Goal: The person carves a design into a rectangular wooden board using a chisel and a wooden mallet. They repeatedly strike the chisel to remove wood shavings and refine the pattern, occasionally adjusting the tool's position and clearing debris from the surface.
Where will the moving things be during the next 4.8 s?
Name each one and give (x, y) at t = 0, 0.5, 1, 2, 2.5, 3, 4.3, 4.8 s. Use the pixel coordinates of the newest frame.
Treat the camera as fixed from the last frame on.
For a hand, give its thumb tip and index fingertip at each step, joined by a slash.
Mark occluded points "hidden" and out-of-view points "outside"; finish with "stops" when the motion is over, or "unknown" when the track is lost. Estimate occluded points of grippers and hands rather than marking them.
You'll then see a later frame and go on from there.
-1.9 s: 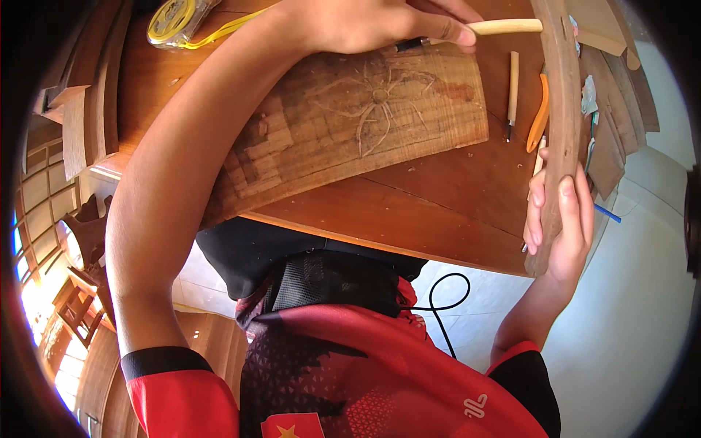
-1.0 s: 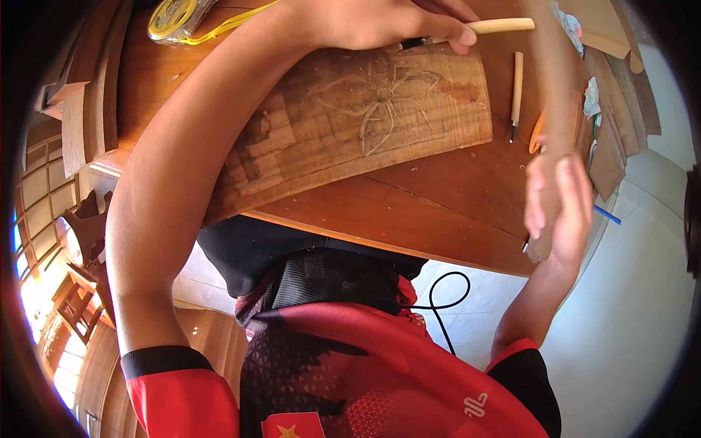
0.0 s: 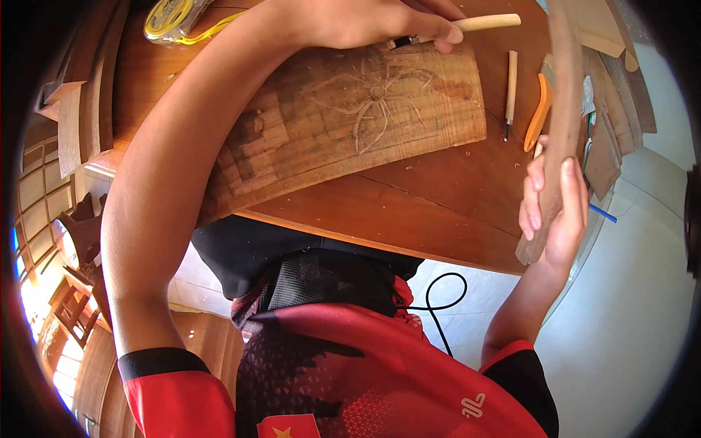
flat chisel with pale wooden handle: (456, 27) (447, 26) (420, 13) hidden hidden outside (470, 8) (481, 19)
long wooden stick mallet: (564, 115) (540, 118) (563, 110) (439, 14) (541, 11) (446, 24) (576, 92) (593, 102)
left hand: (454, 32)/(456, 25) (457, 33)/(455, 29) (444, 12)/(439, 18) outside outside outside (471, 23)/(473, 10) (484, 32)/(491, 24)
right hand: (562, 157)/(530, 137) (563, 155)/(530, 132) (572, 164)/(537, 139) (401, 50)/(417, 20) (485, 15)/(476, 10) (407, 53)/(428, 44) (585, 131)/(542, 133) (593, 145)/(555, 146)

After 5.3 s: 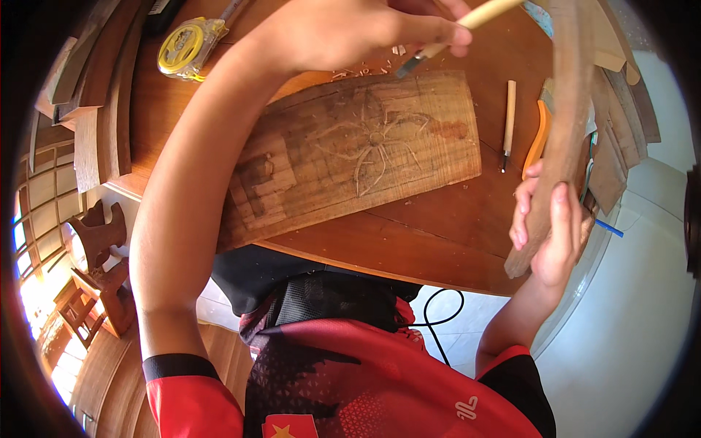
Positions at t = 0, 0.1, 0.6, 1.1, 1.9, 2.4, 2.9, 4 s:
flat chisel with pale wooden handle: (460, 26) (448, 25) (294, 13) (135, 196) (172, 181) (196, 144) (214, 125) (490, 75)
long wooden stick mallet: (566, 126) (543, 120) (549, 114) (301, 128) (557, 121) (527, 129) (513, 124) (555, 142)
carved rectangular wooden board: (343, 157) (343, 157) (343, 157) (312, 149) (332, 150) (332, 150) (342, 151) (354, 157)
left hand: (466, 45)/(459, 40) (453, 37)/(447, 31) (303, 18)/outside (134, 203)/(143, 181) (185, 188)/(171, 165) (228, 153)/(205, 131) (235, 136)/(224, 104) (481, 90)/(482, 74)
right hand: (565, 180)/(529, 170) (544, 178)/(513, 166) (546, 159)/(513, 150) (329, 161)/(283, 176) (572, 127)/(521, 123) (526, 142)/(503, 139) (515, 133)/(492, 131) (559, 170)/(522, 160)

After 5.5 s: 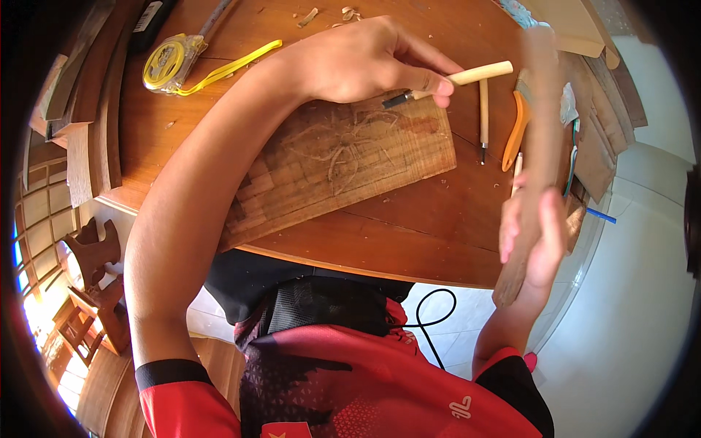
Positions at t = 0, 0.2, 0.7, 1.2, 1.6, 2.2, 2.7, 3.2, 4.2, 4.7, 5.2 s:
flat chisel with pale wooden handle: (449, 82) (447, 84) (446, 83) (445, 80) (438, 90) (434, 87) (435, 88) (435, 90) (439, 92) (425, 93) (427, 93)
long wooden stick mallet: (541, 164) (560, 171) (559, 173) (562, 170) (508, 168) (522, 158) (538, 153) (539, 157) (542, 168) (529, 161) (532, 163)
left hand: (449, 91)/(447, 79) (446, 93)/(446, 83) (443, 92)/(443, 82) (437, 89)/(437, 80) (433, 98)/(439, 90) (430, 98)/(433, 89) (435, 100)/(432, 91) (436, 101)/(435, 89) (431, 102)/(432, 94) (411, 101)/(422, 94) (415, 102)/(423, 95)
right hand: (558, 187)/(518, 179) (564, 187)/(524, 181) (560, 187)/(519, 183) (560, 181)/(519, 179) (524, 181)/(493, 187) (527, 168)/(500, 176) (548, 165)/(506, 154) (546, 170)/(506, 153) (543, 172)/(504, 152) (534, 168)/(496, 154) (538, 170)/(496, 156)

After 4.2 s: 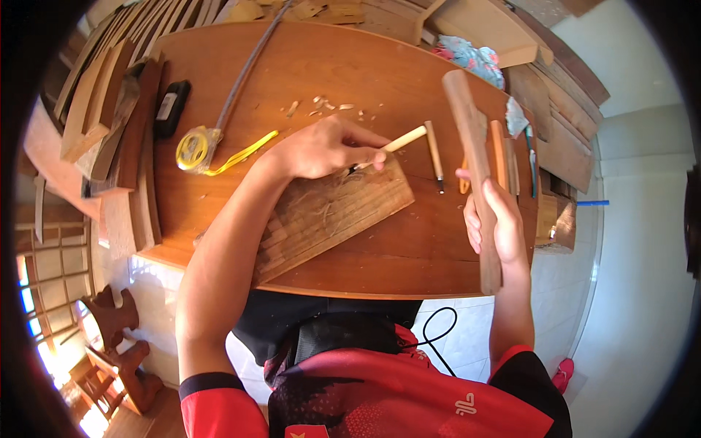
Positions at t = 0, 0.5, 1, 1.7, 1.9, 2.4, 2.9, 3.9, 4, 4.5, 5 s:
flat chisel with pale wooden handle: (387, 149) (378, 152) (379, 152) (379, 150) (377, 147) (328, 154) (359, 123) (301, 75) (304, 74) (305, 67) (306, 79)
long wooden stick mallet: (481, 178) (468, 177) (469, 178) (456, 177) (456, 176) (462, 174) (464, 176) (368, 151) (368, 146) (344, 144) (325, 143)
left hand: (381, 159)/(384, 151) (368, 161)/(377, 153) (370, 161)/(377, 154) (374, 161)/(379, 156) (368, 158)/(377, 152) (327, 171)/(339, 167) (355, 132)/(365, 129) (297, 84)/(295, 77) (297, 85)/(294, 83) (302, 85)/(294, 83) (302, 90)/(298, 87)
right hand: (479, 181)/(450, 177) (470, 181)/(443, 181) (472, 181)/(442, 183) (464, 179)/(437, 176) (467, 179)/(437, 175) (471, 178)/(440, 175) (474, 180)/(444, 178) (351, 172)/(354, 147) (347, 166)/(350, 135) (339, 177)/(332, 133) (339, 179)/(339, 149)

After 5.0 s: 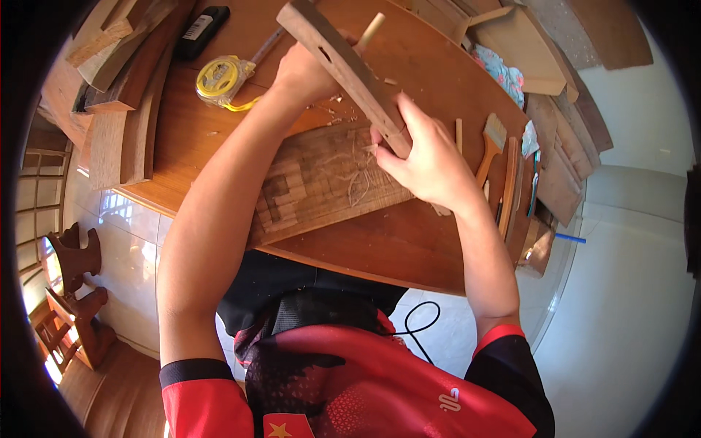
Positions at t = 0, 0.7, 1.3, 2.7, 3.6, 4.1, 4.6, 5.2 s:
flat chisel with pale wooden handle: (361, 43) (365, 38) (372, 63) (423, 119) (420, 127) (417, 130) (404, 105) (428, 124)
long wooden stick mallet: (375, 109) (379, 122) (408, 127) (486, 179) (486, 189) (474, 189) (466, 182) (485, 189)
left hand: (356, 51)/(349, 48) (352, 57)/(339, 58) (379, 61)/(373, 63) (423, 124)/(416, 125) (423, 133)/(410, 132) (421, 136)/(407, 136) (395, 120)/(400, 121) (428, 133)/(431, 134)
right hand: (378, 149)/(386, 119) (354, 177)/(381, 137) (389, 146)/(396, 140) (498, 187)/(470, 192) (501, 190)/(471, 199) (489, 190)/(460, 203) (477, 193)/(449, 206) (497, 200)/(466, 211)

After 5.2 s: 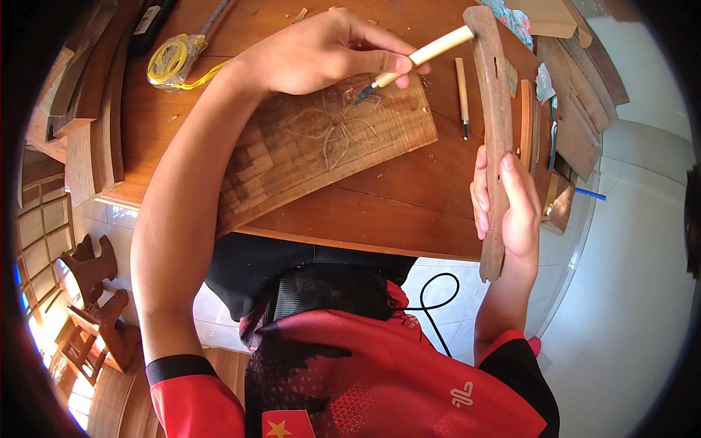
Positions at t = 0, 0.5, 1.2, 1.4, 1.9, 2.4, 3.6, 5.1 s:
flat chisel with pale wooden handle: (414, 59) (414, 60) (410, 61) (406, 62) (400, 61) (395, 61) (413, 59) (401, 69)
long wooden stick mallet: (498, 137) (497, 138) (516, 123) (525, 118) (505, 110) (490, 121) (498, 128) (485, 127)
left hand: (415, 69)/(422, 72) (416, 65)/(420, 75) (414, 61)/(404, 74) (410, 60)/(396, 74) (404, 62)/(386, 75) (398, 65)/(385, 77) (416, 57)/(407, 64) (404, 68)/(391, 75)
right hand: (514, 151)/(477, 165) (513, 150)/(476, 164) (527, 128)/(489, 141) (529, 115)/(493, 130) (519, 97)/(485, 117) (504, 102)/(472, 122) (512, 133)/(473, 145) (511, 123)/(475, 139)

